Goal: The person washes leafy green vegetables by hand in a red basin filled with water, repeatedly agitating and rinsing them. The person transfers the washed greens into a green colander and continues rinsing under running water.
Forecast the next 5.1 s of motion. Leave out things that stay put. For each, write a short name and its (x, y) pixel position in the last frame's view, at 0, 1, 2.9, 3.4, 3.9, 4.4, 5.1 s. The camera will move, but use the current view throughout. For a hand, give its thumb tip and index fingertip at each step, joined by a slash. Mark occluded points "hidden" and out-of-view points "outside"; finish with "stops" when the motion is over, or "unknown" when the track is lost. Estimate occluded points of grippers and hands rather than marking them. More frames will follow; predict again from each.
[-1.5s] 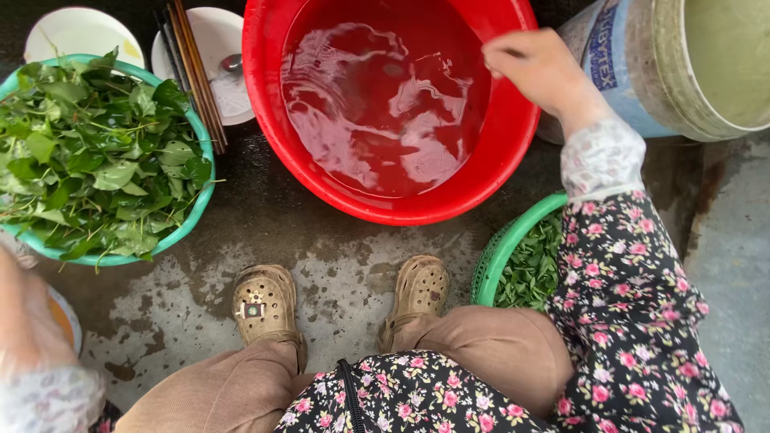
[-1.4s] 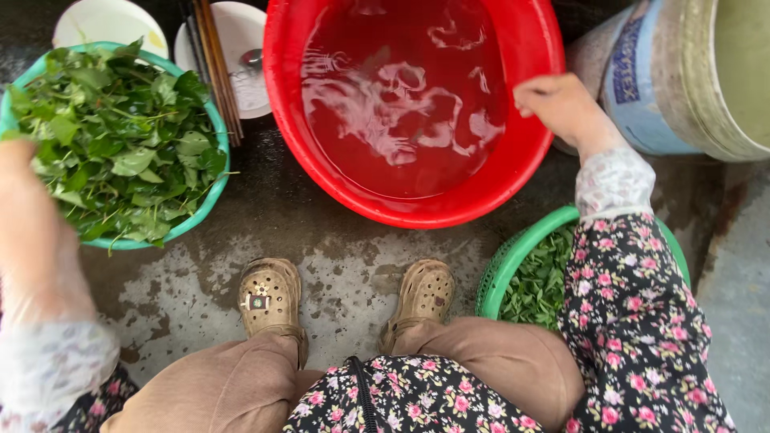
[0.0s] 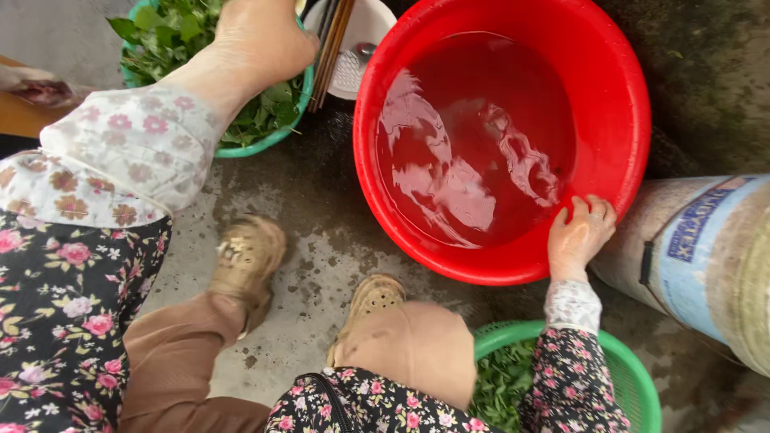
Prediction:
red plastic basin: (500, 135) (530, 162) (546, 170) (544, 160) (551, 152) (557, 156) (536, 168)
green slotted basket with small leaves: (547, 391) (547, 391) (547, 391) (587, 419) (603, 350) stops
right hand: (566, 213)/(579, 201) (638, 243)/(651, 234) (732, 206)/(709, 193) (542, 329)/(551, 327) (678, 210)/(682, 199) (679, 193)/(689, 172) (638, 262)/(641, 252)

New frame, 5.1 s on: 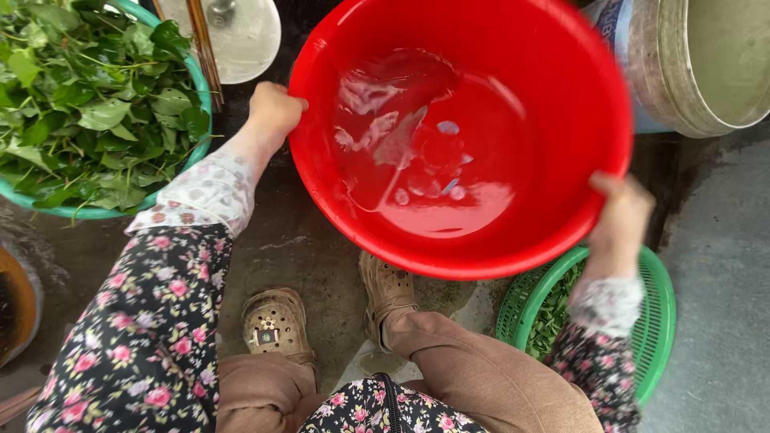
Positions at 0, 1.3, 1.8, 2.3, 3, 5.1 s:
red plastic basin: (461, 120) (448, 118) (448, 113) (441, 77) (421, 47) (438, 66)
left hand: (306, 105)/(298, 99) (339, 181)/(340, 170) (357, 168)/(359, 148) (367, 146)/(368, 136) (361, 157)/(359, 145) (282, 95)/(243, 35)

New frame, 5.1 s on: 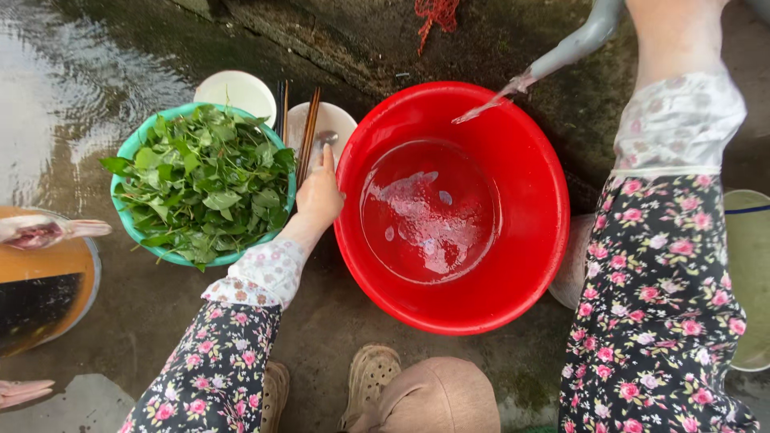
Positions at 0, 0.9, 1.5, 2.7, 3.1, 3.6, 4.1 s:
teal colander with wavy rim: (202, 185) (220, 185) (427, 171) (536, 235) (561, 186) (505, 145) (437, 128)
pile of leafy greens: (202, 183) (227, 176) (432, 156) (442, 190) (446, 213) (439, 222) (439, 222)
left hand: (338, 195)/(325, 148) (147, 179)/(152, 179) (344, 153)/(344, 140) (442, 251)/(446, 259) (444, 195)/(427, 161) (414, 162)/(400, 101) (355, 156)/(338, 109)
right hand: outside (302, 191)/(302, 189) (514, 194)/(512, 169) (578, 196)/(599, 165) (608, 200)/(606, 173) (575, 136)/(590, 117) (475, 141)/(478, 135)

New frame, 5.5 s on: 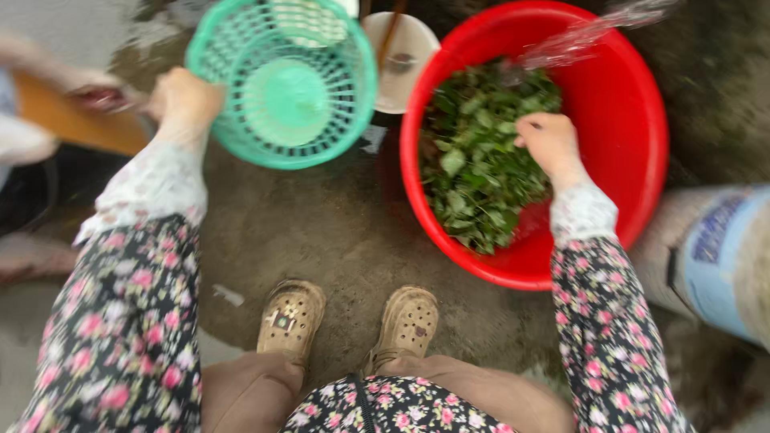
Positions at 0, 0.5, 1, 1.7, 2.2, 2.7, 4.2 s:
teal colander with wavy rim: (283, 82) (299, 74) stops
pile of leafy greens: (487, 154) (487, 154) (494, 159) (501, 157) (489, 165) (502, 157) (510, 157)
left hand: (220, 82)/(196, 78) (432, 133)/(434, 85) (426, 126)/(437, 78) (421, 124)/(437, 74) (426, 125)/(441, 76) (430, 124)/(445, 74) (429, 121)/(444, 70)
right hand: (518, 123)/(514, 122) (549, 94)/(544, 90) (486, 120)/(490, 91) (548, 95)/(565, 73) (535, 112)/(549, 90) (493, 134)/(493, 106) (523, 143)/(526, 125)

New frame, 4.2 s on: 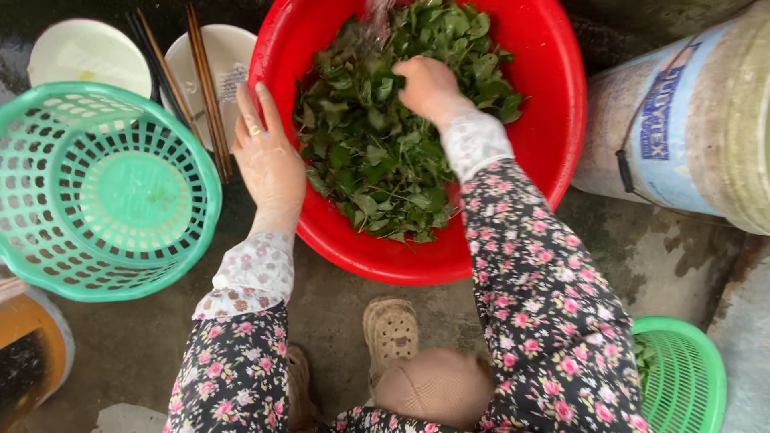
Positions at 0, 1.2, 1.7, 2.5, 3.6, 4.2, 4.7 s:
pile of leafy greens: (397, 123) (411, 131) (398, 136) (393, 129) (372, 133) (397, 131) (382, 124)
left hand: (284, 147)/(254, 92) (404, 21)/outside (373, 78)/(369, 61) (386, 62)/(386, 49) (280, 76)/(247, 20) (276, 68)/(259, 7) (265, 61)/(245, 0)
right hand: (403, 98)/(397, 74) (510, 162)/(511, 160) (447, 64)/(446, 52) (410, 49)/(407, 54) outside (383, 82)/(395, 54) (391, 54)/(384, 41)

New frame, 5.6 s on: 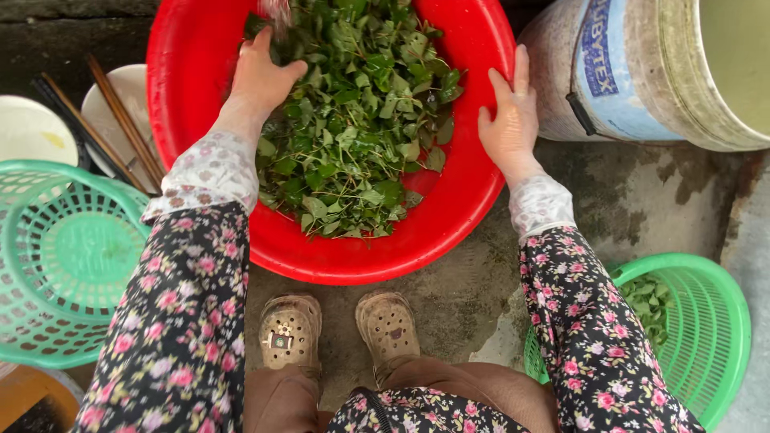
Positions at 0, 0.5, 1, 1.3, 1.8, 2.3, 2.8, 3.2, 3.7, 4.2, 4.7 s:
pile of leafy greens: (351, 114) (341, 122) (348, 114) (349, 115) (343, 121) (342, 113) (336, 111) (349, 119) (338, 131) (339, 113) (345, 114)
left hand: (298, 68)/(258, 24) (320, 115)/(338, 97) outside (263, 5)/(248, 1) (349, 153)/(358, 111) (250, 35)/(245, 16) (214, 7)/outside (201, 67)/(160, 36) (195, 68)/(154, 42) (195, 62)/(151, 34) (195, 67)/(149, 37)
right hand: (483, 115)/(488, 76) (468, 119)/(474, 79) (471, 118)/(479, 80) (471, 117)/(478, 81) (467, 122)/(476, 86) (462, 112)/(470, 75) (465, 116)/(472, 78) (328, 124)/(310, 108) (337, 68)/(331, 32) (287, 189)/(252, 167) (316, 164)/(288, 140)

